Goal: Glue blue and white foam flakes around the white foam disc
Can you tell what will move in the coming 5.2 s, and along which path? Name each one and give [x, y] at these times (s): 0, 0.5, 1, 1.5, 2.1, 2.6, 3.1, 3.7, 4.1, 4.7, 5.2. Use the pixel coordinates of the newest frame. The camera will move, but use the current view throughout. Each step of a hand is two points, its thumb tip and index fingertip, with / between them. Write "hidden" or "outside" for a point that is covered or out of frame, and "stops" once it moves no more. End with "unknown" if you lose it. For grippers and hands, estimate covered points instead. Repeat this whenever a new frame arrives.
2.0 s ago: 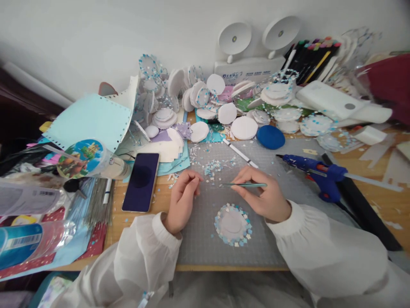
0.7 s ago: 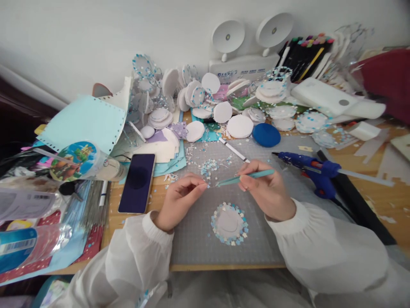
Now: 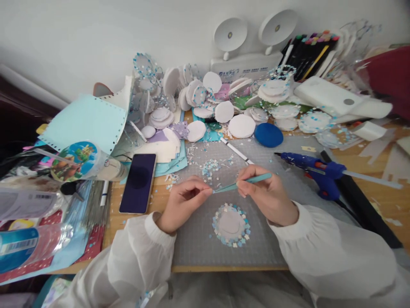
teal tweezers: [245, 182] [244, 182] [243, 183] [239, 185] [239, 184] [239, 184] [258, 219] [204, 223] [196, 222] [198, 220] [201, 222]
blue hot glue gun: [313, 167] [313, 167] [313, 167] [313, 167] [313, 167] [313, 167] [313, 167] [313, 167] [313, 167] [327, 151] [252, 171]
left hand: [213, 191]/[212, 198] [209, 190]/[213, 199] [214, 198]/[213, 198] [215, 201]/[215, 201] [215, 202]/[214, 203] [215, 200]/[214, 201] [211, 202]/[215, 206] [208, 200]/[209, 216] [206, 199]/[204, 217] [207, 199]/[204, 216] [212, 204]/[209, 220]
right hand: [238, 184]/[242, 185] [240, 182]/[244, 183] [237, 184]/[241, 187] [236, 183]/[241, 187] [234, 183]/[240, 186] [237, 182]/[243, 185] [240, 211]/[235, 218] [243, 232]/[224, 234] [326, 200]/[335, 187] [296, 167]/[322, 174] [248, 181]/[259, 185]

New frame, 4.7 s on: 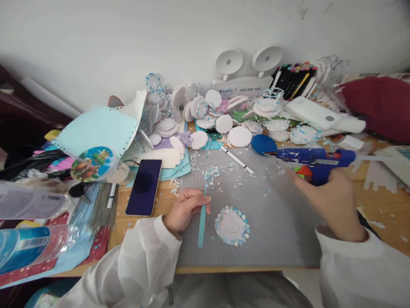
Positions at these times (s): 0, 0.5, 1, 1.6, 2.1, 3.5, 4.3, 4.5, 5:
teal tweezers: [203, 218] [206, 221] [209, 222] [209, 222] [209, 223] [210, 222] [256, 176] [247, 175] [242, 183]
blue hot glue gun: [314, 158] [250, 175] [248, 178] [248, 179] [248, 180] [311, 180] stops
left hand: [211, 199]/[208, 215] [215, 204]/[213, 220] [219, 206]/[214, 222] [220, 206]/[214, 223] [221, 206]/[215, 224] [214, 201]/[213, 216] [226, 229]/[227, 209] [230, 254]/[233, 203] [226, 245]/[233, 201]
right hand: [289, 173]/[312, 179] [248, 185]/[257, 189] [248, 187]/[256, 191] [248, 188]/[256, 192] [248, 187]/[257, 194] [305, 217]/[300, 208] [243, 177]/[241, 177] [247, 172]/[245, 173] [240, 181]/[238, 184]

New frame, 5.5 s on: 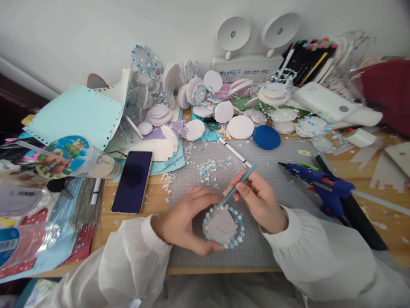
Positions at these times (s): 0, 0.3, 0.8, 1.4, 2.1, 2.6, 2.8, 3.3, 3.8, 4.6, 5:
teal tweezers: [238, 186] [236, 186] [235, 187] [236, 183] [234, 187] [233, 188] [233, 188] [233, 188] [234, 186] [238, 174] [239, 173]
white foam disc with blue and white flake ring: [224, 226] [223, 225] [223, 225] [221, 221] [217, 224] [216, 224] [216, 224] [217, 224] [217, 223] [218, 208] [217, 203]
left hand: [220, 254]/[231, 204] [220, 255]/[230, 204] [222, 253]/[228, 203] [221, 251]/[224, 198] [220, 265]/[227, 205] [222, 266]/[226, 207] [222, 265]/[227, 207] [223, 262]/[227, 207] [225, 262]/[227, 206] [220, 239]/[215, 188] [222, 233]/[213, 184]
right hand: [237, 182]/[235, 185] [236, 183]/[234, 186] [234, 183]/[232, 185] [239, 176]/[235, 178] [235, 180]/[231, 183] [233, 181]/[228, 184] [232, 181]/[229, 184] [233, 181]/[229, 184] [235, 179]/[233, 183] [242, 162]/[239, 167] [242, 161]/[240, 166]

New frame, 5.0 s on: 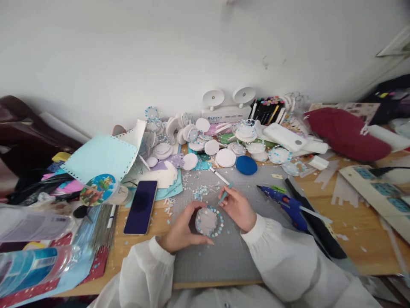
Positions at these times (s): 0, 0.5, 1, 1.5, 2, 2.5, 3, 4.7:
teal tweezers: [223, 197] [224, 195] [226, 194] [232, 199] [219, 264] [233, 257] [209, 241] [236, 246]
white foam disc with blue and white flake ring: [209, 222] [207, 219] [203, 217] [204, 217] [204, 217] [201, 215] [201, 221] [213, 224]
left hand: [212, 246]/[205, 206] [213, 243]/[208, 203] [210, 239]/[203, 205] [210, 239]/[204, 203] [210, 237]/[204, 202] [208, 234]/[200, 201] [210, 241]/[204, 207] unknown
right hand: [224, 187]/[224, 191] [224, 187]/[225, 191] [225, 185]/[225, 191] [225, 204]/[219, 208] [220, 253]/[206, 248] [229, 246]/[217, 239] [209, 233]/[202, 234] [232, 229]/[217, 235]

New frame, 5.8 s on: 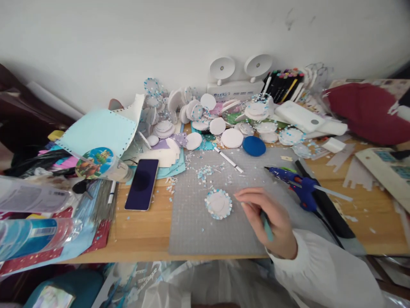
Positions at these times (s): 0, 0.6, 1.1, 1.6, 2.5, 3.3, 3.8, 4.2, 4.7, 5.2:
teal tweezers: [267, 228] [316, 244] [257, 184] [251, 174] [238, 203] [238, 207] [237, 207] [247, 195] [255, 180] [242, 175]
right hand: [245, 207]/[238, 202] [288, 214]/[279, 214] [259, 161]/[246, 184] [247, 165]/[247, 172] [221, 198]/[218, 192] [223, 202]/[216, 192] [224, 199]/[216, 194] [232, 186]/[227, 183] [263, 160]/[243, 178] [233, 171]/[232, 172]

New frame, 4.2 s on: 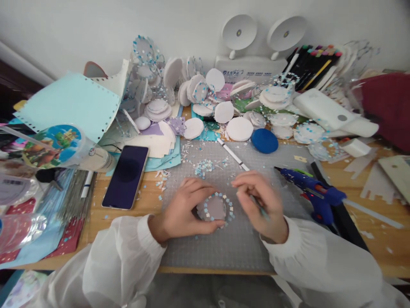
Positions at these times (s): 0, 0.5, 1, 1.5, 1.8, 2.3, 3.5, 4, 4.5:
teal tweezers: [259, 206] [269, 186] [252, 178] [238, 182] [235, 181] [237, 180] [252, 172] [245, 179] [246, 180]
white foam disc with blue and white flake ring: [218, 210] [213, 210] [216, 210] [219, 214] [220, 219] stops
left hand: [224, 225]/[224, 195] [218, 220]/[222, 196] [224, 226]/[223, 194] [226, 237]/[230, 196] [224, 244]/[234, 197] [192, 175]/[199, 178] [196, 173]/[195, 175] [204, 190]/[205, 178] [206, 191]/[206, 180]
right hand: [239, 192]/[233, 187] [284, 161]/[253, 181] [241, 172]/[239, 172] [227, 181]/[227, 178] [226, 179]/[224, 178] [229, 178]/[228, 177] [241, 171]/[243, 168] [238, 179]/[241, 176] [239, 179]/[242, 176]

